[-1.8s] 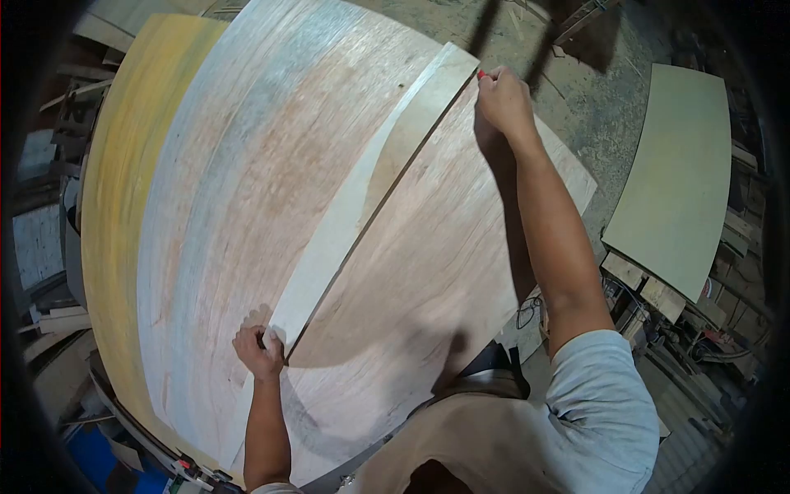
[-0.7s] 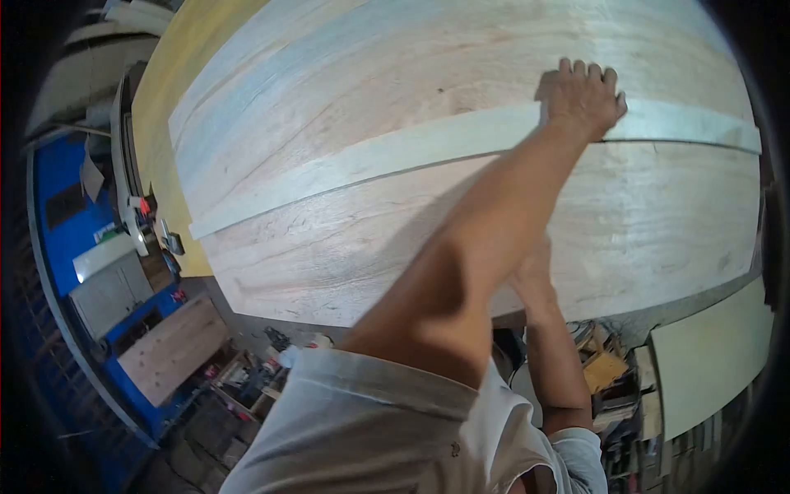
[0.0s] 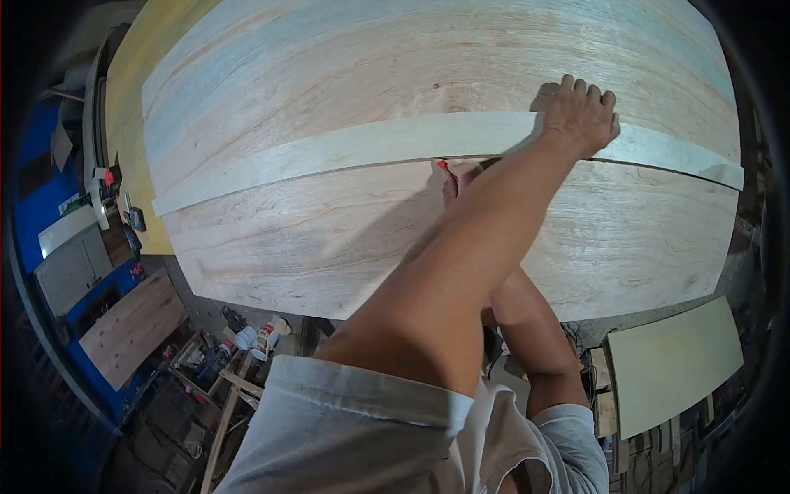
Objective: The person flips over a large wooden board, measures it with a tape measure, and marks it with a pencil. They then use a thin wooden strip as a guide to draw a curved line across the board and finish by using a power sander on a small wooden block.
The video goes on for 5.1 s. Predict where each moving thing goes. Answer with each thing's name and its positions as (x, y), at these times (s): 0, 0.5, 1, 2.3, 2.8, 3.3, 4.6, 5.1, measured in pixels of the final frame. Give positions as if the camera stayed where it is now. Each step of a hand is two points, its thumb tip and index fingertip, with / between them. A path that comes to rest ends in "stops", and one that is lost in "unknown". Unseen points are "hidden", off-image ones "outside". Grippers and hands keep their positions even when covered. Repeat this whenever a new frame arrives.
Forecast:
long thin pale wooden strip: (463, 133) (521, 129) (603, 141) (598, 149) (534, 146) (446, 148) (246, 169) (244, 162)
red pencil: (449, 175) (526, 171) (600, 171) hidden hidden (449, 204) (396, 242) (231, 230)
right hand: (432, 194)/(438, 183) (464, 191)/(464, 168) (599, 183)/(604, 179) (666, 183)/(662, 173) unknown

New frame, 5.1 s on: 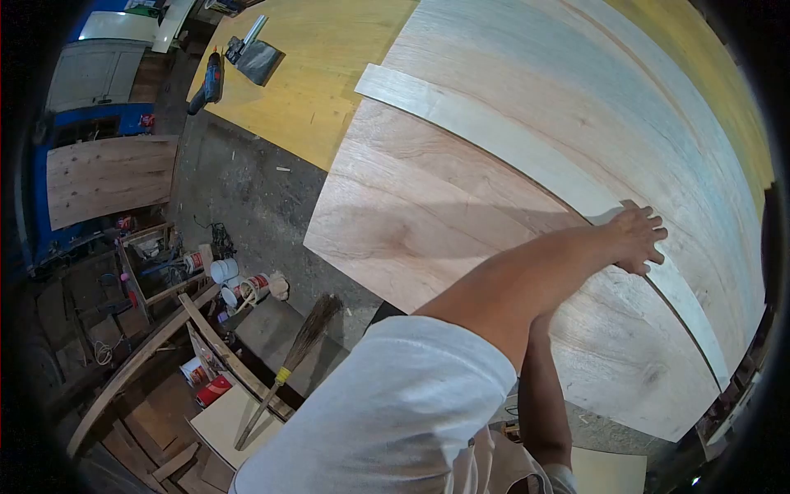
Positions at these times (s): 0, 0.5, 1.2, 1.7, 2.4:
long thin pale wooden strip: (599, 206) (586, 203) (586, 206) (599, 213) (655, 265)
red pencil: (558, 263) (378, 123) (371, 101) hidden hidden
right hand: (529, 280)/(530, 267) (385, 142)/(388, 130) (379, 123)/(381, 115) (389, 117)/(389, 108) (563, 228)/(572, 214)

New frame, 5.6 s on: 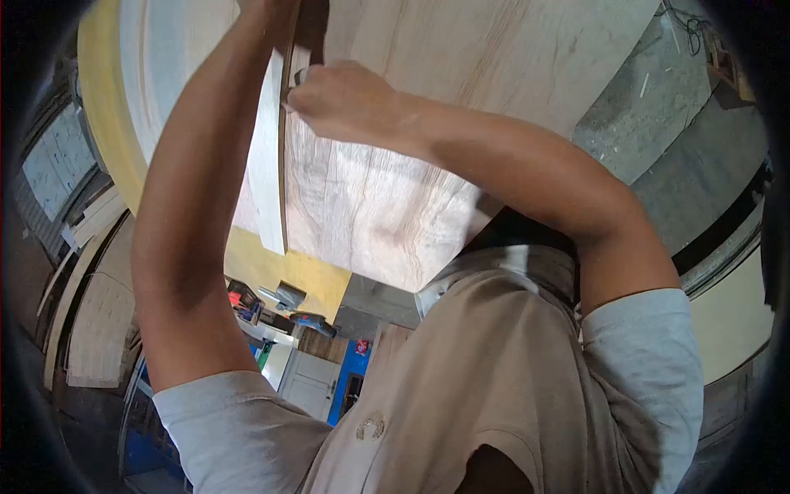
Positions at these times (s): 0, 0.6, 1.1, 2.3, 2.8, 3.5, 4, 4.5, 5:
long thin pale wooden strip: (276, 68) hidden hidden hidden hidden (237, 331) (331, 374) (298, 371) (272, 346)
red pencil: hidden hidden hidden hidden hidden (586, 132) (564, 220) (546, 267) (520, 282)

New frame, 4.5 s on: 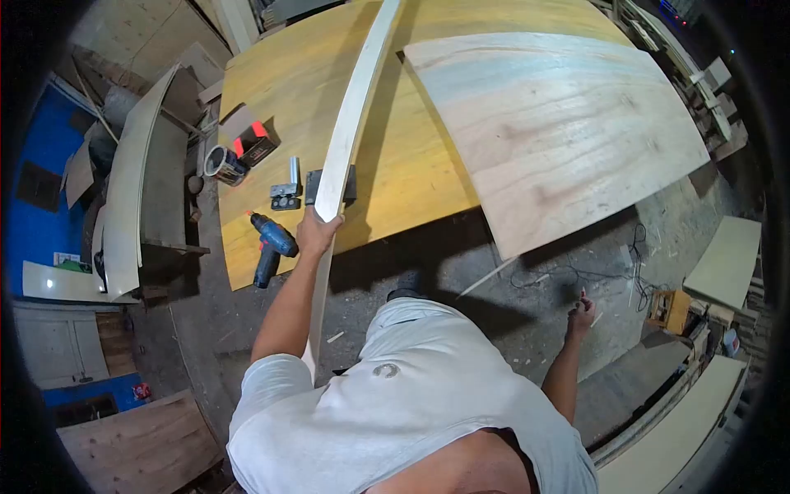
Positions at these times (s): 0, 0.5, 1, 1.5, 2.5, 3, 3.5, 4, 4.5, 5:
long thin pale wooden strip: (331, 191) (294, 165) (305, 140) (311, 134) hidden hidden hidden hidden hidden hidden
red pencil: (583, 298) (538, 336) (518, 374) (518, 377) (566, 415) (642, 378) (711, 343) (740, 331) (740, 311) (729, 295)
left hand: (342, 218)/(319, 212) (312, 183)/(290, 185) (325, 149)/(306, 141) (490, 214)/(481, 213) (577, 377)/(572, 370) (635, 362)/(622, 366) (714, 341)/(711, 344) (741, 332)/(739, 332) (745, 309)/(743, 308) (730, 294)/(727, 296)
right hand: (577, 302)/(576, 302) (537, 338)/(539, 335) (517, 370)/(521, 368) (525, 373)/(523, 372) (571, 414)/(567, 412) (642, 375)/(641, 372) (710, 345)/(708, 347) (739, 333)/(736, 335) (737, 315)/(735, 315) (723, 330)/(721, 330)

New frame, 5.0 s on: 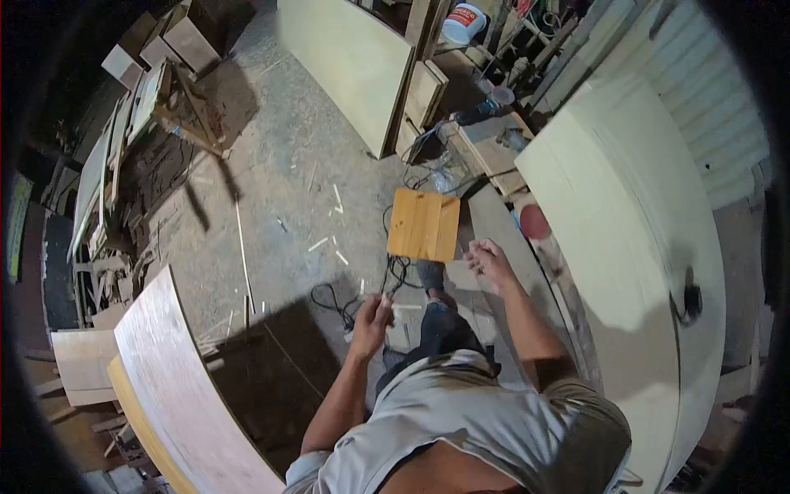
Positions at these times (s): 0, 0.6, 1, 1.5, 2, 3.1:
red pencil: (386, 298) (352, 341) (350, 301) hidden hidden hidden
blue angle grinder with sanding disc: (479, 111) (478, 102) (473, 100) (403, 21) (273, 81) (293, 117)
left hand: (385, 301)/(389, 306) (355, 337)/(356, 343) (359, 297)/(362, 303) (358, 163)/(360, 173) (327, 198)/(322, 188) (345, 202)/(313, 189)
right hand: (473, 245)/(471, 247) (468, 108)/(478, 122) (470, 107)/(472, 109) (401, 100)/(379, 100) (294, 111)/(280, 116) (327, 85)/(289, 107)

